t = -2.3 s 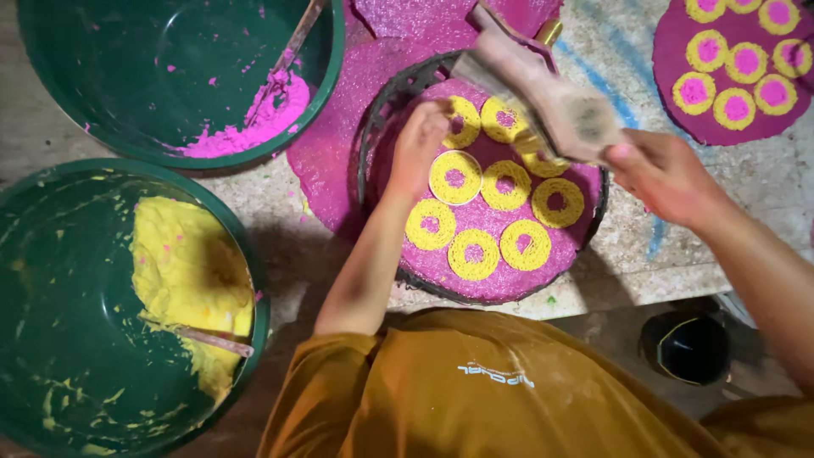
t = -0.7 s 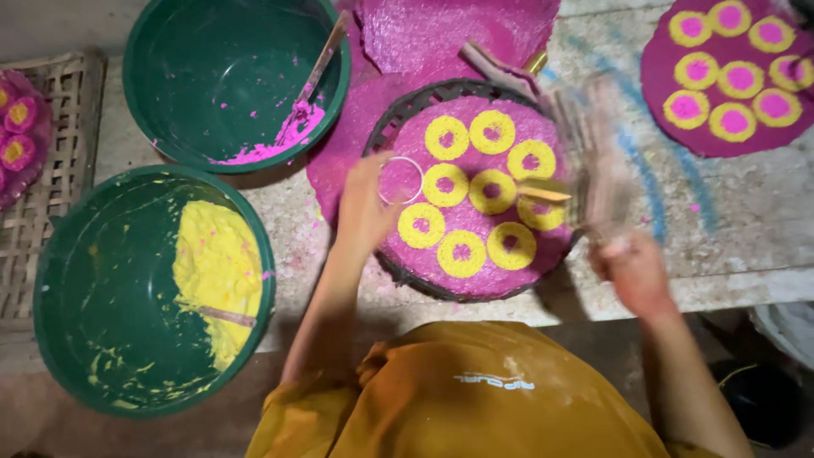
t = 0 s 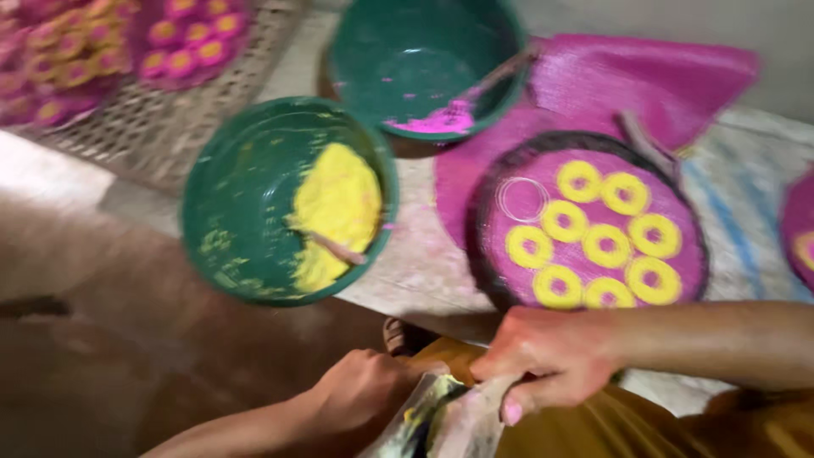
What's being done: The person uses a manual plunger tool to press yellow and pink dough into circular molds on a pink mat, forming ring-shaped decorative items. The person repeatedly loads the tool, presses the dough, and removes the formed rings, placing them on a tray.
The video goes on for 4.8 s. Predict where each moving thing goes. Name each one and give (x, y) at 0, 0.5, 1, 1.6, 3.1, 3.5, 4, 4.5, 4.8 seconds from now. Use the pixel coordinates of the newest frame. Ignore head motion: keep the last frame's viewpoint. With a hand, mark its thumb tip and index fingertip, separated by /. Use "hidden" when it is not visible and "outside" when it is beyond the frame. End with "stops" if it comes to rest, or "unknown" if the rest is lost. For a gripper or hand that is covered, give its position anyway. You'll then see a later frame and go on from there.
dough press with yellow-stained plunger: (448, 422) (240, 307) (211, 240) (210, 236) (231, 210) (248, 202) (214, 183) (222, 164) (176, 146)
yellow-stained wooden spatula: (331, 246) (316, 232) (302, 219) (350, 239) (276, 214) (283, 195) (253, 173) (303, 180) (319, 217)
left hand: (413, 395)/(430, 379) (211, 350)/(249, 319) (240, 248)/(207, 234) (235, 233)/(196, 221) (251, 223)/(222, 189) (271, 219)/(246, 176) (233, 187)/(195, 166) (253, 180)/(205, 152) (211, 174)/(179, 149)
right hand: (507, 427)/(509, 389) (353, 231)/(340, 220) (337, 225)/(330, 214) (383, 238)/(338, 238) (302, 208)/(294, 200) (276, 216)/(270, 206) (278, 195)/(234, 163) (309, 195)/(297, 175) (323, 230)/(305, 211)

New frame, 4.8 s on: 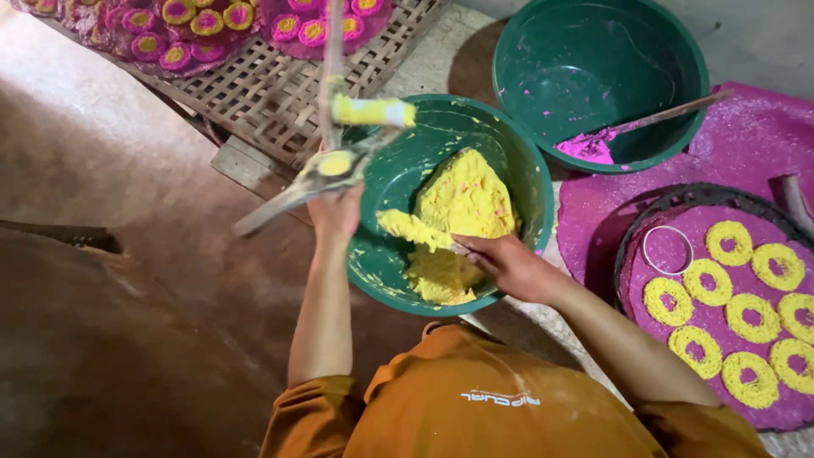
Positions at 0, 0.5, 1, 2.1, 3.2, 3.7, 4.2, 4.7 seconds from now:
dough press with yellow-stained plunger: (337, 146) (638, 309) outside (812, 368) (693, 283) (699, 266) (762, 317) outside
thin white ring mold: (668, 249) (668, 249) (668, 249) (668, 249) (668, 249) (668, 249) (668, 249) (622, 321)
round black tray with pink mat: (728, 305) (728, 305) (728, 305) (694, 326) (688, 320) stops
yellow-stained wooden spatula: (439, 238) (432, 256) (424, 273) stops
left hand: (363, 180)/(338, 149) (540, 336)/(556, 294) outside/(734, 438) (599, 298)/(588, 267) (596, 218)/(609, 220) (605, 195)/(618, 205) (643, 249)/(658, 247) (617, 347)/(648, 293)
right hand: (465, 262)/(448, 237) (725, 253)/(656, 178) outside/(810, 448) outside/(746, 410) (716, 332)/(701, 388) (704, 322)/(683, 346) (793, 386)/(761, 410) outside/(807, 435)

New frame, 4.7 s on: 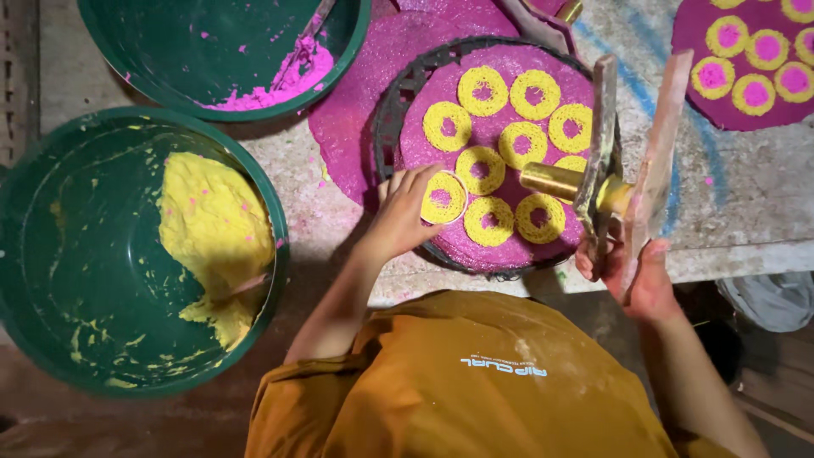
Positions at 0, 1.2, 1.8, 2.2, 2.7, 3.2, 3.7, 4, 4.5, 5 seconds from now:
dough press with yellow-stained plunger: (621, 191) (712, 127) (708, 153) (705, 180) stops
dough press with pink-stained plunger: (541, 25) (541, 25) (573, 31) outside (471, 158) (467, 154) (456, 381) outside (177, 272) (29, 24)
thin white ring mold: (441, 197) (372, 247) (375, 239) (369, 237) (362, 236) stops
round black tray with pink mat: (496, 155) (496, 155) (496, 155) (514, 152) (499, 144) stops
pink-stained wooden spatula: (309, 36) (309, 36) (309, 36) (309, 36) (309, 36) (309, 36) (309, 36) (309, 36) (309, 36) (311, 19)
left hand: (445, 228)/(439, 164) (391, 255)/(350, 216) (391, 244)/(355, 216) (448, 138)/(431, 88) (376, 97)/(392, 121) (379, 91)/(391, 117) (520, 375)/(540, 339) (465, 428)/(479, 388) (108, 285)/(143, 241) (81, 62)/(80, 47)
right hand: (670, 244)/(600, 213) (657, 126)/(703, 110) (611, 42)/(608, 34) (685, 22)/(661, 56) (514, 162)/(518, 161) (502, 165)/(507, 163) (574, 360)/(546, 264) (564, 457)/(549, 383) (293, 161)/(291, 143) outside

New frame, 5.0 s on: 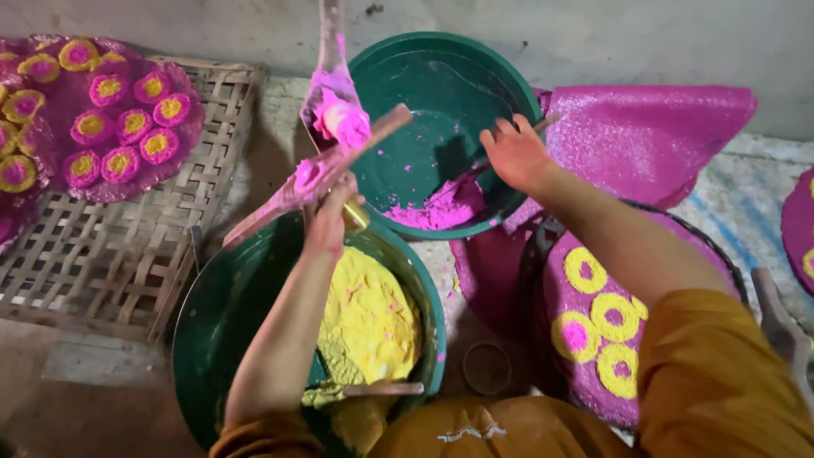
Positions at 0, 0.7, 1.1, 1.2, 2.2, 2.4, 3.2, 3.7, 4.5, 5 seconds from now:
dough press with pink-stained plunger: (324, 153) (333, 133) (331, 131) (330, 127) (362, 266) (375, 278) (372, 288) (315, 227) (312, 154) (540, 340)
pink-stained wooden spatula: (481, 165) (476, 224) (442, 223) (454, 222) (550, 233) (492, 263) (456, 300) (394, 285) (478, 175) (513, 210)
left hand: (351, 184)/(351, 173) (358, 153)/(357, 150) (358, 151)/(357, 148) (357, 149)/(353, 145) (386, 272)/(371, 236) (401, 296)/(389, 255) (388, 306)/(377, 264) (341, 238)/(303, 202) (340, 200)/(335, 183) (502, 359)/(506, 317)
right hand: (490, 152)/(481, 137) (499, 232)/(492, 232) (468, 238)/(459, 235) (473, 231)/(464, 227) (544, 270)/(503, 245) (473, 298)/(432, 280) (436, 317)/(419, 300) (423, 304)/(400, 267) (492, 186)/(470, 170) (630, 331)/(640, 240)

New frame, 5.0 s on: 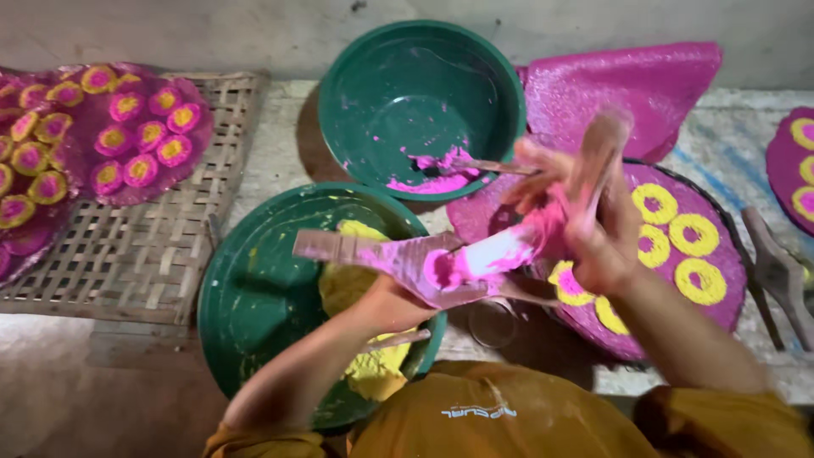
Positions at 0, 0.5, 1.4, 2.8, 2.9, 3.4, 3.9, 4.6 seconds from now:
dough press with pink-stained plunger: (490, 254) (594, 363) (787, 274) (614, 273) (637, 280) (659, 300) (740, 306) (719, 284)
round black tray with pink mat: (642, 261) (642, 261) (610, 256) stops
left hand: (474, 300)/(474, 262) (611, 413)/(621, 360) (506, 265)/(496, 235) (518, 220)/(537, 212) (535, 230)/(552, 220) (556, 238)/(574, 240) (631, 238)/(650, 235) (632, 212)/(648, 217)
right hand: (563, 228)/(558, 142) (639, 415)/(642, 324) outside/(746, 305) (669, 283)/(634, 313) (697, 292)/(665, 330) (708, 316)/(698, 356) (810, 322)/(760, 354) (774, 304)/(737, 334)

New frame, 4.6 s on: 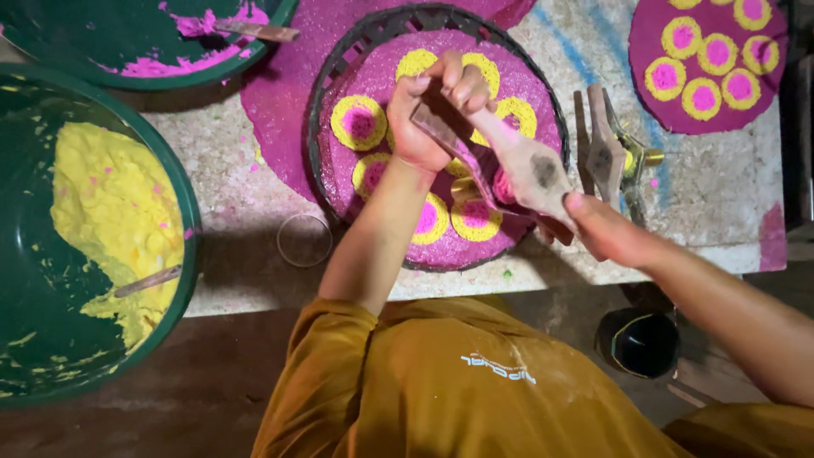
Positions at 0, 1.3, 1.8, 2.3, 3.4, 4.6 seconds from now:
dough press with pink-stained plunger: (521, 172) (428, 99) (458, 130) (647, 142) (440, 211) (516, 199)
round black tray with pink mat: (436, 137) (436, 137) (436, 137) (448, 155) (439, 163) (439, 163)
left hand: (422, 80)/(442, 87) (320, 9)/(343, 21) (307, 108)/(336, 87) (350, 205)/(312, 159) (310, 143)/(346, 164) (417, 113)/(443, 137)
right hand: (574, 190)/(545, 221) (481, 123)/(479, 154) (509, 161)/(482, 158) (674, 213)/(590, 170) (483, 223)/(489, 249) (562, 219)/(540, 231)

